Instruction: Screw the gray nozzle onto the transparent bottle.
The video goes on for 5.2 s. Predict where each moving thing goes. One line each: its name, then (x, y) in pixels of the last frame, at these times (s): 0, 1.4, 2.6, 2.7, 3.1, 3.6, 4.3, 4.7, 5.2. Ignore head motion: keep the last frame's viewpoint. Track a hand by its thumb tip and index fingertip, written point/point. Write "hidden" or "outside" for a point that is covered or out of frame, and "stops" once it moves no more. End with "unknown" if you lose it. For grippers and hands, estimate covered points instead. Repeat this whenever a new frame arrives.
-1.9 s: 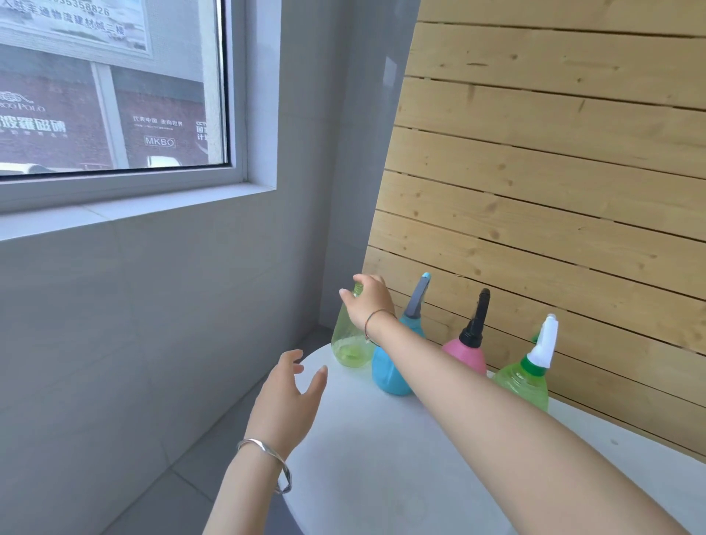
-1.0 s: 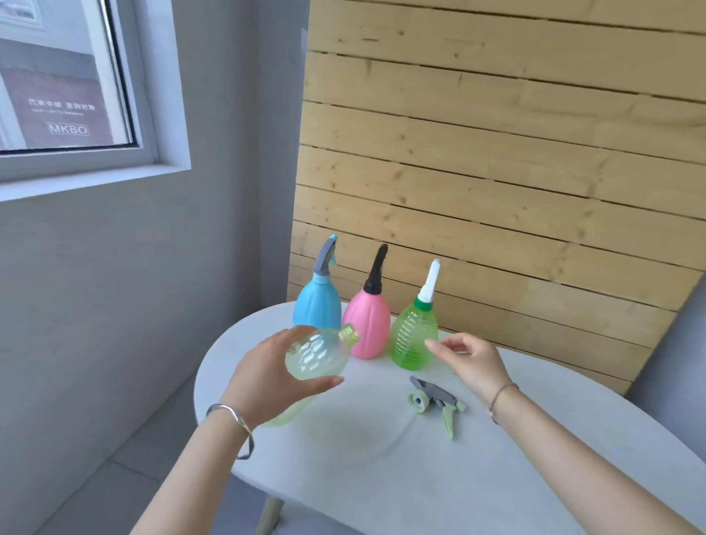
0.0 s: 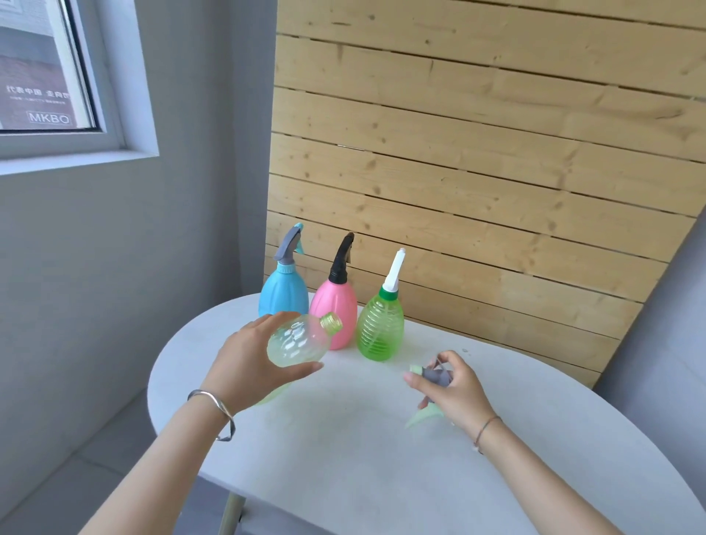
transparent pale green bottle: (289, 352) (380, 376) (388, 399) (387, 400) (386, 401) (389, 400) stops
gray spray nozzle with pale green trigger: (432, 381) (454, 356) (415, 319) (418, 320) (420, 323) (419, 322) (423, 323) stops
left hand: (320, 363)/(300, 318) (407, 400)/(397, 332) (417, 392)/(390, 340) (414, 406)/(394, 338) (398, 426)/(394, 351) (408, 428)/(390, 342) (397, 427)/(400, 357) (405, 425)/(400, 353) (407, 423)/(396, 348)
right hand: (403, 379)/(432, 372) (415, 369)/(432, 356) (389, 348)/(392, 326) (391, 349)/(394, 328) (390, 355)/(399, 334) (390, 353)/(394, 334) (391, 352)/(403, 328) stops

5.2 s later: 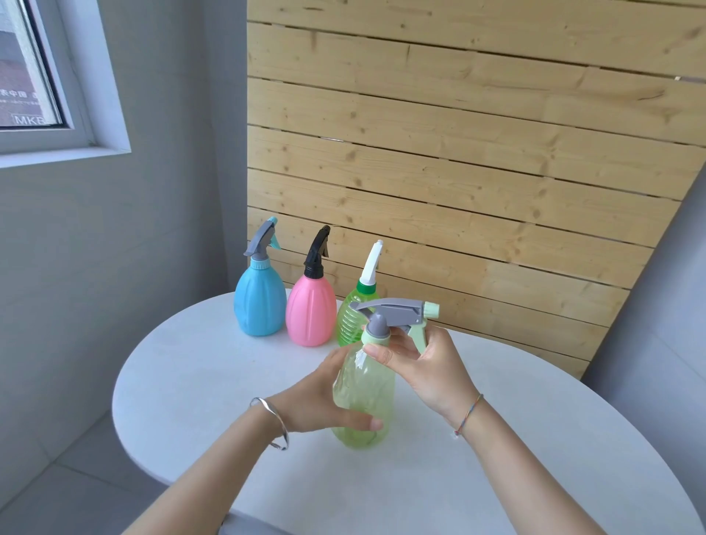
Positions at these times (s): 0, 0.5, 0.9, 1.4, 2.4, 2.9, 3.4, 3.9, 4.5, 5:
transparent pale green bottle: (363, 396) (368, 394) (369, 394) (370, 393) (358, 391) (300, 358) (175, 299) (175, 264) (203, 278) (203, 282)
gray spray nozzle with pale green trigger: (394, 315) (394, 315) (400, 315) (396, 313) (436, 296) (372, 253) (218, 202) (187, 191) (216, 218) (216, 219)
left hand: (381, 421)/(372, 343) (392, 412)/(369, 337) (393, 412)/(370, 345) (394, 412)/(373, 341) (387, 398)/(377, 349) (328, 356)/(324, 337) (201, 287)/(190, 266) (153, 265)/(157, 250) (164, 264)/(192, 260) (162, 259)/(193, 257)
right hand: (362, 347)/(372, 324) (359, 345)/(372, 326) (356, 343)/(378, 316) (363, 336)/(371, 317) (402, 317)/(393, 300) (335, 280)/(330, 264) (232, 178)/(230, 203) (195, 165)/(180, 171) (226, 199)/(216, 203) (228, 202)/(219, 203)

